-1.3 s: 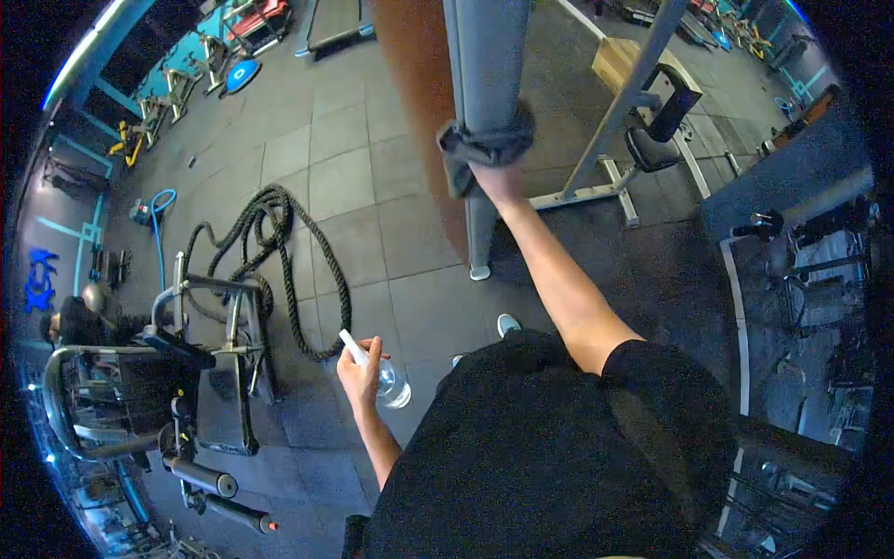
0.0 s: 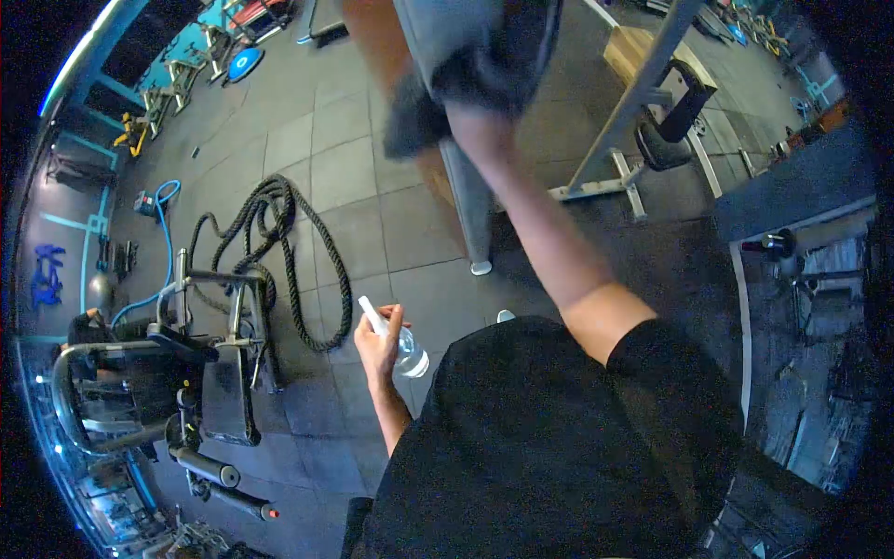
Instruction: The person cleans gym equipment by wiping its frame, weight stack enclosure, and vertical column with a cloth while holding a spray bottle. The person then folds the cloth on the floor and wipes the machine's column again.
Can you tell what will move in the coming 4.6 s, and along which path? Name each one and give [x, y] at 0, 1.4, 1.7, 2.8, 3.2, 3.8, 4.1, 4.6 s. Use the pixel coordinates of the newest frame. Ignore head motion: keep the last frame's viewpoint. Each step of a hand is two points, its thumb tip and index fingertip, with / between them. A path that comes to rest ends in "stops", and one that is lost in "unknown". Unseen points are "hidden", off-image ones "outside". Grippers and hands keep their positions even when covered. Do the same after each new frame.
dark grey cleaning cloth: [472, 73] [496, 45] [441, 118] [506, 345] [510, 327] [500, 282] [492, 288] [491, 321]
clear spray bottle with white nozzle: [401, 345] [379, 380] [390, 385] [436, 371] [438, 356] [437, 311] stops
left hand: [398, 308]/[392, 313] [379, 346]/[375, 350] [388, 351]/[386, 355] [459, 358]/[456, 338] [452, 339]/[441, 328] [443, 307]/[434, 301] [445, 306]/[437, 300] [443, 326]/[429, 319]
right hand: [438, 78]/[454, 69] [454, 72]/[467, 31] [412, 21]/outside [529, 324]/[519, 316] [528, 313]/[524, 307] [514, 274]/[511, 271] [505, 283]/[499, 280] [499, 315]/[496, 312]

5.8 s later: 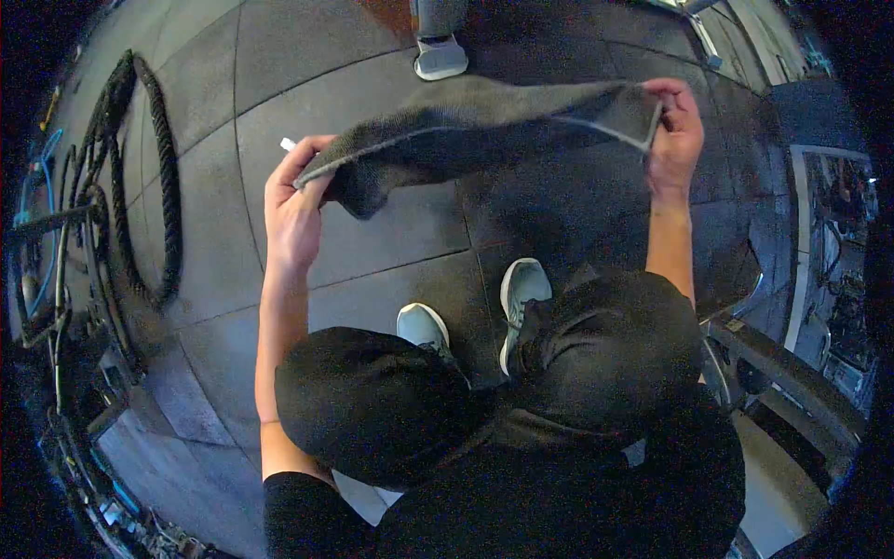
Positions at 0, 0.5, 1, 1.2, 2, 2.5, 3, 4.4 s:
dark grey cleaning cloth: [475, 129] [475, 176] [475, 174] [477, 143] [480, 140] [486, 167] [482, 130] [443, 163]
left hand: [331, 156]/[340, 143] [380, 211]/[392, 210] [366, 222]/[375, 234] [351, 173]/[369, 187] [392, 217]/[409, 226] [391, 233]/[405, 252] [407, 145]/[400, 148] [403, 209]/[393, 206]
right hand: [645, 108]/[646, 78] [509, 142]/[518, 127] [516, 253]/[520, 245] [583, 157]/[584, 148] [577, 222]/[577, 218] [586, 229]/[585, 222] [560, 123]/[575, 115] [468, 195]/[474, 169]

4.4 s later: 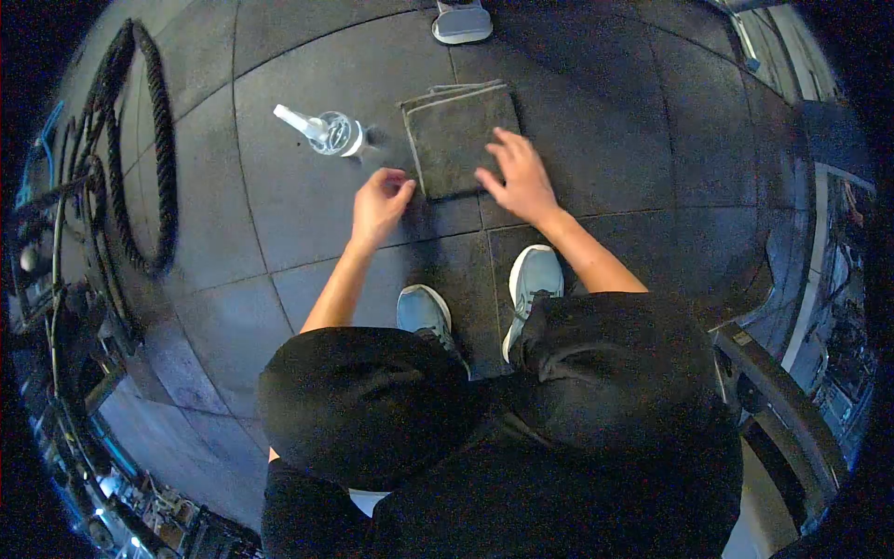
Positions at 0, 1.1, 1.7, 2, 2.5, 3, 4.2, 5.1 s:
dark grey cleaning cloth: [458, 137] [442, 163] [443, 172] [444, 166] [440, 133] [556, 78] [803, 193] hidden
left hand: [411, 183]/[400, 179] [422, 179]/[432, 184] [415, 199]/[408, 203] [416, 195]/[410, 202] [444, 139]/[440, 133] [333, 147]/[246, 116] unknown
right hand: [484, 174]/[492, 146] [459, 220]/[449, 186] [487, 160]/[499, 145] [489, 141]/[508, 122] [480, 128]/[479, 102] [588, 61]/[552, 41] [824, 229]/[818, 187] unknown

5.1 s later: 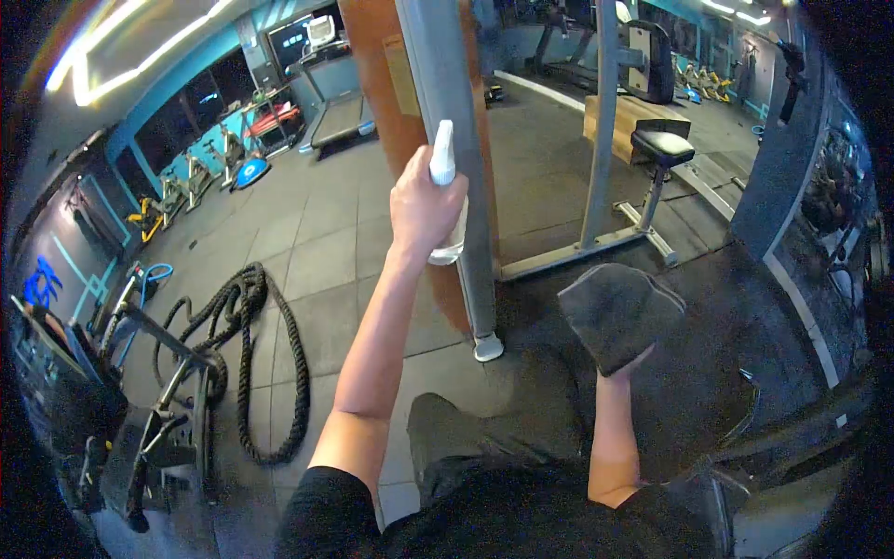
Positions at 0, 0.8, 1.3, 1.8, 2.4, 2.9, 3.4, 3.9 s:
dark grey cleaning cloth: [619, 314] [470, 218] outside [429, 27] [482, 281] [482, 292] [481, 302] [481, 311]
clear spray bottle with white nozzle: [446, 203] [379, 434] [372, 422] [384, 404] [389, 423] [387, 433] [384, 442] [382, 451]
left hand: [458, 178]/[441, 165] [380, 418]/[374, 406] [367, 406]/[359, 397] [380, 390]/[372, 377] [386, 413]/[377, 396] unknown
right hand: [657, 325]/[641, 290] [447, 231]/[494, 212] outside outside [458, 290]/[488, 285] unknown

